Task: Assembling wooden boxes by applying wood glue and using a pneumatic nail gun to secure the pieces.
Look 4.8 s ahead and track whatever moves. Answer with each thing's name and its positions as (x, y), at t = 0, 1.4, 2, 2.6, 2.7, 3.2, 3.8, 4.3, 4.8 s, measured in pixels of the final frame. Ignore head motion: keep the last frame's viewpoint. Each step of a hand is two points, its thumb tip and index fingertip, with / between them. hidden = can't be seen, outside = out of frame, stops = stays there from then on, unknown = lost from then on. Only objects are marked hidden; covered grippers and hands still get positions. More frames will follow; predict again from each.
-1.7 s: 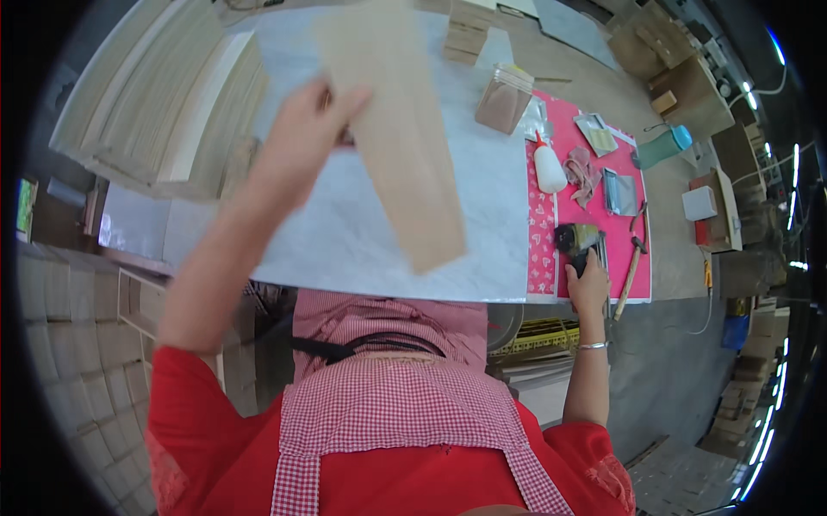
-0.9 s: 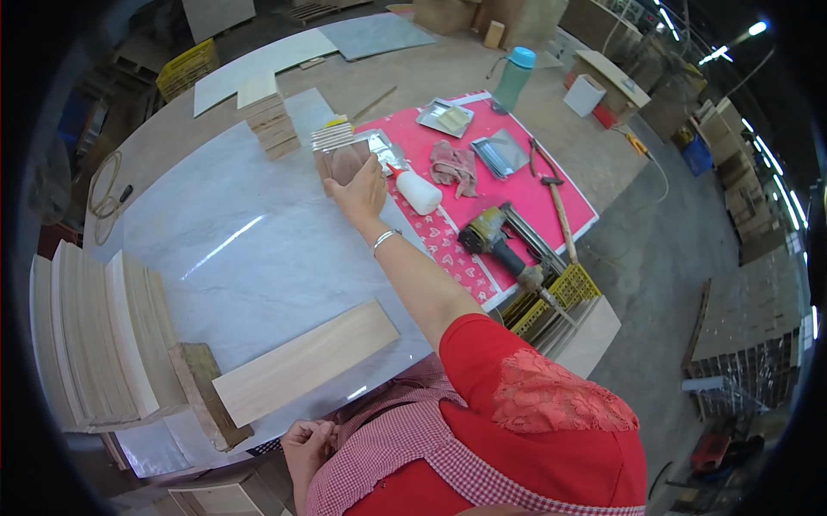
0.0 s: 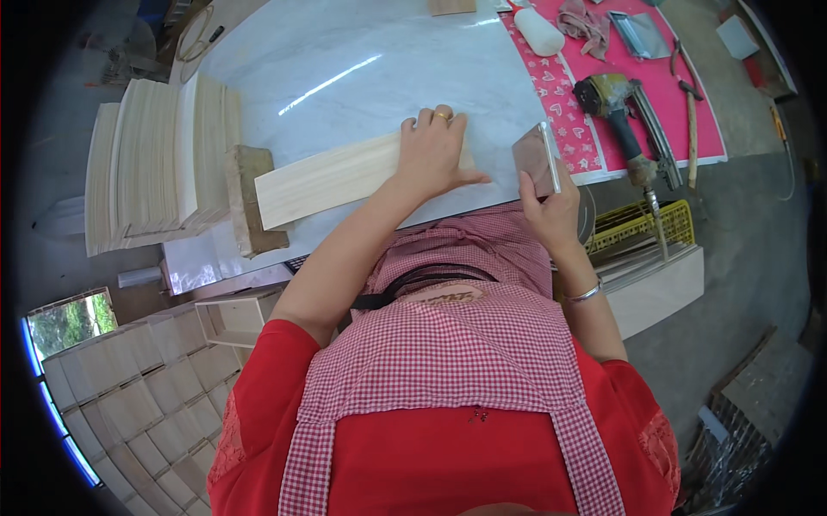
long wooden plank with end piece: (362, 172) (340, 178) stops
small square wooden piece: (536, 160) (459, 149) (461, 148) (457, 150) (456, 154) (461, 151) (467, 151) (460, 149) (461, 147)
left hand: (480, 182)/(459, 119) (460, 190)/(439, 111) (463, 193)/(441, 114) (455, 191)/(439, 115) (454, 191)/(438, 115) (444, 190)/(432, 116) (447, 189)/(434, 115) stops
right hand: (527, 174)/(540, 150) (453, 186)/(460, 132) (456, 182)/(460, 133) (451, 181)/(460, 133) (450, 183)/(458, 135) (467, 189)/(459, 122) (490, 188)/(474, 139) (478, 220)/(472, 178) (477, 221)/(471, 176)

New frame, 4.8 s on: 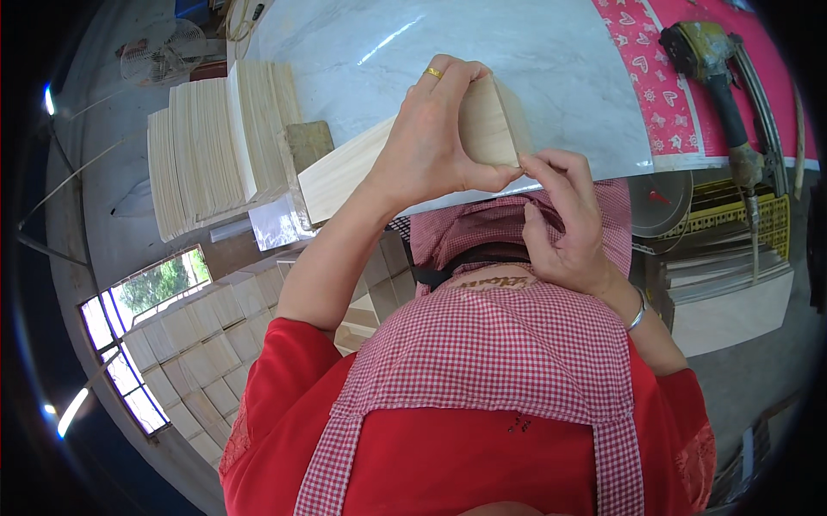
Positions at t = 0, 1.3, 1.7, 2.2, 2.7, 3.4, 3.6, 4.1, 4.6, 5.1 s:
long wooden plank with end piece: (392, 148) (401, 151) (417, 132) (415, 123) (416, 125) (417, 131) (416, 132) (415, 135) (426, 160) (462, 151)
small square wooden piece: (516, 119) hidden hidden hidden hidden hidden hidden hidden (437, 111) (522, 122)
pneumatic nail gun: (718, 83) (718, 83) (720, 55) (539, 188) (482, 200) (472, 79) (461, 72) (443, 70) (725, 39) (691, 41)
left hand: (506, 166)/(483, 77) (516, 157)/(492, 73) (538, 146)/(508, 66) (539, 153)/(510, 72) (542, 149)/(511, 75) (543, 153)/(489, 82) (543, 156)/(491, 83) (544, 157)/(491, 78) (443, 154)/(423, 117) (491, 168)/(480, 163)
right hand: (538, 209)/(527, 157) (742, 92)/(754, 97) (728, 91)/(750, 82) (672, 186)/(674, 117) (632, 201)/(628, 118) (618, 84)/(606, 19) (608, 72)/(589, 9) (598, 67)/(580, 7) unknown

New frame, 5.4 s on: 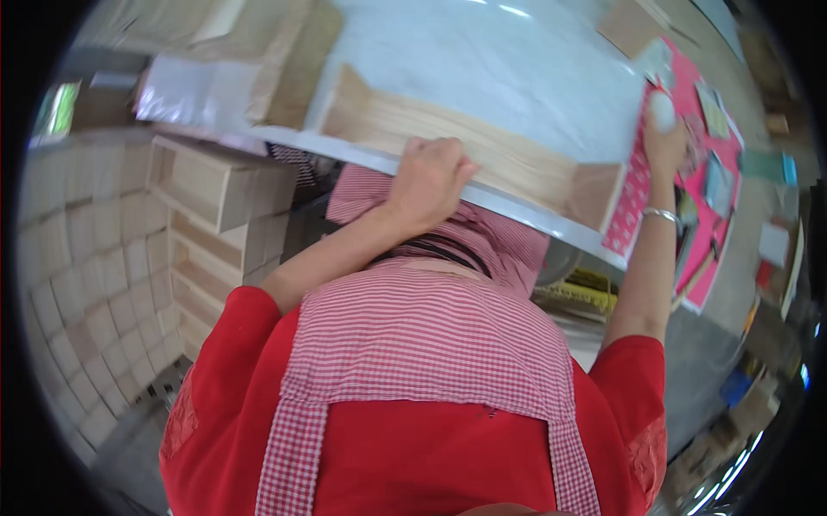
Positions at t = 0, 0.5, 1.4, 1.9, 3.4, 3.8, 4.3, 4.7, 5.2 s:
long wooden plank with end piece: (465, 148) (388, 164) (398, 145) stops
white glue bottle with red nozzle: (662, 111) (697, 142) (319, 163) (342, 103) (664, 297) (681, 256) (672, 291) (698, 220) (662, 122)
left hand: (472, 168)/(461, 167) (498, 181)/(480, 179) (476, 188)/(474, 170) (477, 194)/(474, 174) (464, 131)/(435, 139) (454, 146)/(446, 144) (453, 145)/(449, 140) (447, 147)/(450, 147) (469, 125)/(479, 129)
right hand: (651, 112)/(675, 120) (724, 163)/(734, 158) (426, 153)/(456, 89) (436, 107)/(464, 45) (663, 298)/(695, 270) (676, 247)/(708, 233) (668, 289)/(696, 265) (688, 219)/(707, 225) (673, 121)/(682, 128)

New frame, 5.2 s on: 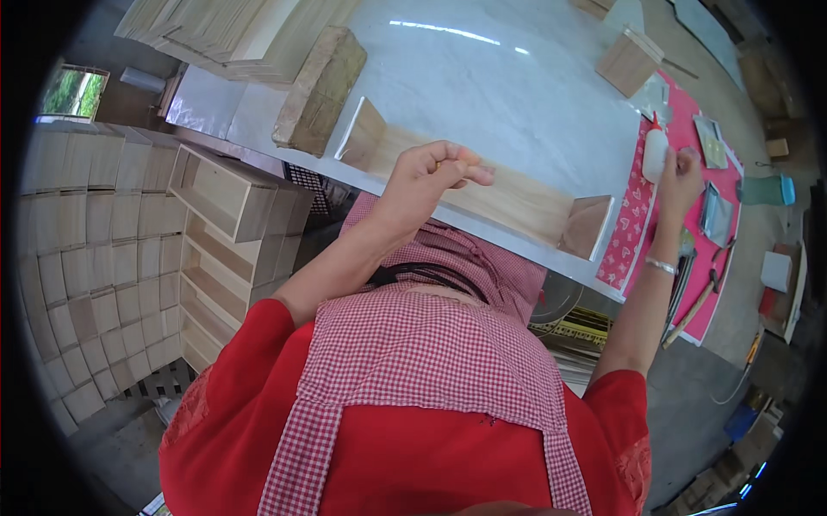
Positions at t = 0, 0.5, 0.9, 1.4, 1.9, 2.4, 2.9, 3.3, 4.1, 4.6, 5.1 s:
long pale wooden plank: hidden hidden hidden hidden hidden hidden hidden hidden hidden outside (451, 122)
left hand: (468, 161)/(478, 165) (464, 159)/(507, 158) (453, 177)/(494, 162) (444, 172)/(499, 175) (421, 157)/(500, 178) (430, 162)/(501, 171) (450, 205)/(483, 177) (344, 78)/(352, 93) outside outside (342, 158)/(342, 63)
right hand: (669, 153)/(679, 160) (513, 189)/(517, 174) (496, 174)/(500, 172) (498, 187)/(505, 188) (508, 189)/(516, 193) (501, 184)/(503, 176) (488, 184)/(494, 191) (513, 168)/(509, 188) (493, 178)/(487, 188) (496, 191)/(503, 210) (513, 221)/(516, 247)

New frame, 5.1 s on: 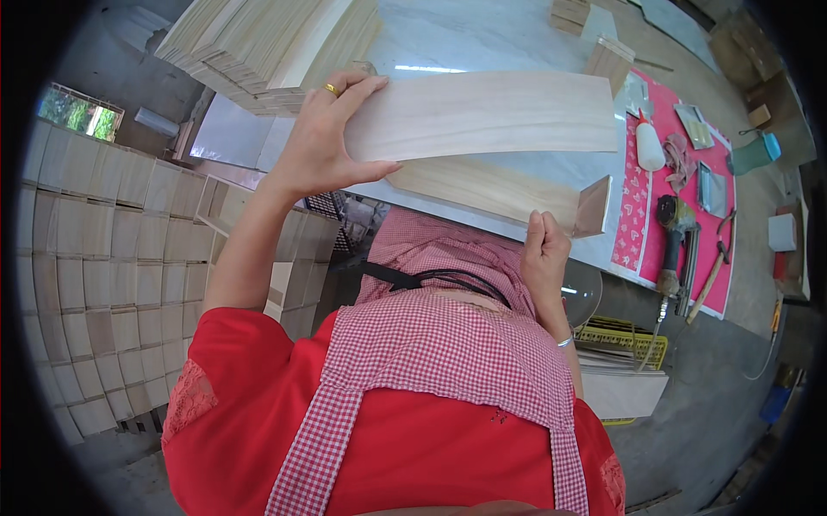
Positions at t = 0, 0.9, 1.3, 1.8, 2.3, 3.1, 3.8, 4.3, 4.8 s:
long wooden plank with end piece: (485, 188) (485, 188) (485, 188) (485, 188) (485, 188) (485, 188) (485, 188) (485, 188) (524, 179)
small square wooden piece: (592, 208) (592, 208) (592, 208) (592, 208) (592, 208) (592, 208) (592, 208) (592, 208) (575, 192)
long pale wooden plank: (478, 114) (439, 205) (390, 193) (394, 184) (437, 146) (435, 170) (429, 153) (392, 168) (407, 164)
left hand: (383, 162)/(383, 81) (355, 196)/(333, 157) (320, 186)/(320, 178) (318, 177)/(319, 169) (342, 146)/(331, 122) (381, 145)/(364, 125) (532, 244)/(568, 178) (486, 225)/(506, 148) (486, 219)/(499, 143)
right hand: (531, 214)/(537, 238) (538, 206)/(539, 238) (537, 210)/(536, 238) (528, 225)/(526, 232) (530, 214)/(523, 218) (557, 192)/(540, 191) (569, 214)/(555, 200) (594, 270)/(607, 259) (551, 231)/(580, 173)

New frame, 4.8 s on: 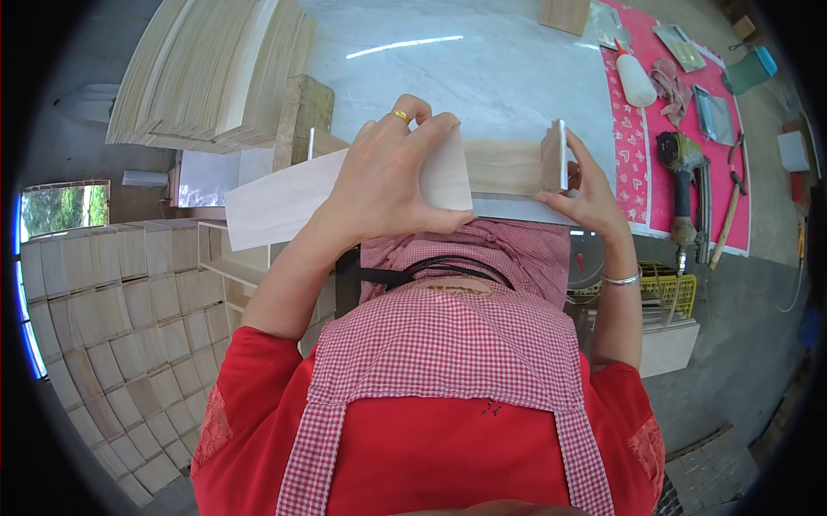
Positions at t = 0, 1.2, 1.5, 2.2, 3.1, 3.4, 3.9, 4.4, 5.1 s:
long wooden plank with end piece: (481, 165) (346, 179) (345, 178) (344, 178) (450, 185) (450, 185) (450, 185) (442, 188) (420, 196)
pneumatic nail gun: (682, 170) (682, 170) (682, 170) (682, 170) (682, 170) (682, 170) (682, 170) (682, 170) (698, 153)
long pale wooden plank: (346, 187) (407, 143) (407, 142) (408, 142) (408, 140) (407, 139) (408, 142) (405, 142) (404, 132)
left hand: (458, 211)/(451, 125) (508, 185)/(516, 105) (506, 184)/(515, 106) (506, 187)/(513, 109) (502, 183)/(514, 100) (500, 180)/(510, 103) (506, 180)/(512, 105) (519, 176)/(521, 106) (524, 173)/(524, 105)
right hand: (542, 199)/(562, 127) (505, 192)/(521, 124) (504, 192)/(520, 125) (504, 194)/(520, 122) (518, 199)/(537, 171) (510, 194)/(527, 175) (530, 195)/(543, 181) (702, 189)/(703, 200) (690, 181)/(705, 177)

